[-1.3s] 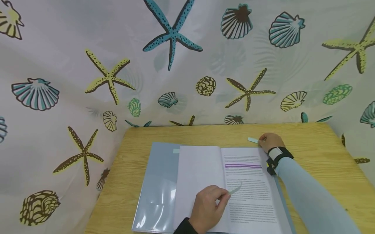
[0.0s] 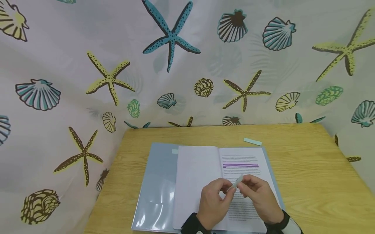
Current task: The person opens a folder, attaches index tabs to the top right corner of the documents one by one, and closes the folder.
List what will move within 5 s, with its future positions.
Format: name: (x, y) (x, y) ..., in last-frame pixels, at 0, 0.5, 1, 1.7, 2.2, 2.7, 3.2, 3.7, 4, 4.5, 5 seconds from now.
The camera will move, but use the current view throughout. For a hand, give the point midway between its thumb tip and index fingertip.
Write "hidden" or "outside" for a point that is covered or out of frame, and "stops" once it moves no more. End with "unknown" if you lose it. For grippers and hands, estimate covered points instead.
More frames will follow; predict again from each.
light blue index tab: (238, 181) (240, 179) (239, 177) (234, 182) (240, 184) (240, 187) (242, 180) (264, 149) (263, 148) (259, 149) (259, 150)
left hand: (233, 183) (232, 179) (235, 178) (234, 179) (236, 182) (237, 182) (239, 179) (246, 176) (253, 176) (256, 183) (255, 186)
right hand: (237, 179) (240, 177) (239, 177) (235, 180) (238, 175) (237, 181) (243, 175) (256, 148) (254, 146) (252, 148) (252, 150)

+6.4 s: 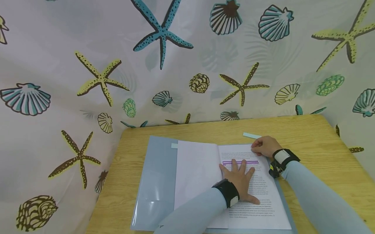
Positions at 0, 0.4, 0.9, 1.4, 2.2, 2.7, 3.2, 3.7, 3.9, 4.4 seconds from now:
right hand: (250, 147) (250, 148) (252, 147) (252, 146) (254, 144) (252, 147) (253, 147) (258, 145) stops

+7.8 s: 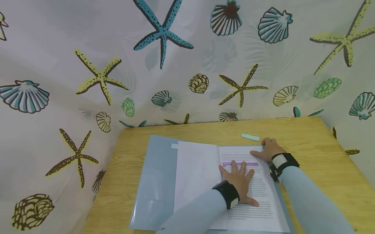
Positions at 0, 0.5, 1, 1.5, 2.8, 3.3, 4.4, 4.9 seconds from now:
left hand: (254, 184) (254, 184) (255, 184) (232, 193) (204, 197) (198, 193) (198, 195) (196, 189)
right hand: (255, 147) (255, 147) (260, 149) (261, 168) (257, 187) (256, 187) (253, 187) (257, 184)

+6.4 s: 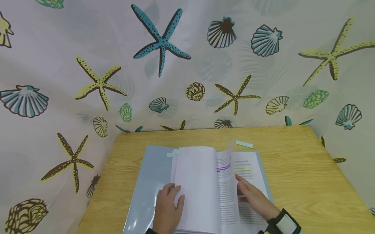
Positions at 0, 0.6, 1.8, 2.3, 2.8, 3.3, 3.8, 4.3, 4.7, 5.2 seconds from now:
light blue index tab: (230, 146) (183, 146) (170, 154) stops
document page with purple highlighting: (228, 189) (204, 187) (193, 185) stops
left hand: (184, 187) (175, 176) (213, 182) (211, 182) (212, 182) (214, 181) (215, 180) (215, 180) (214, 180) (213, 178)
right hand: (234, 174) (216, 179) (208, 185) (209, 185) (236, 159) (251, 140) (247, 141) (247, 144) stops

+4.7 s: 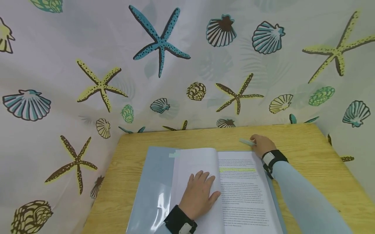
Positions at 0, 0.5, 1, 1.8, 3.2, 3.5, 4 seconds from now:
light blue index tab pad: (248, 142) (244, 143) (226, 185) (224, 192) (227, 179) (226, 179) (230, 176)
left hand: (216, 181) (215, 178) (217, 182) (222, 188) (216, 178) (215, 178) (210, 176)
right hand: (250, 142) (247, 143) (229, 182) (226, 188) (229, 175) stops

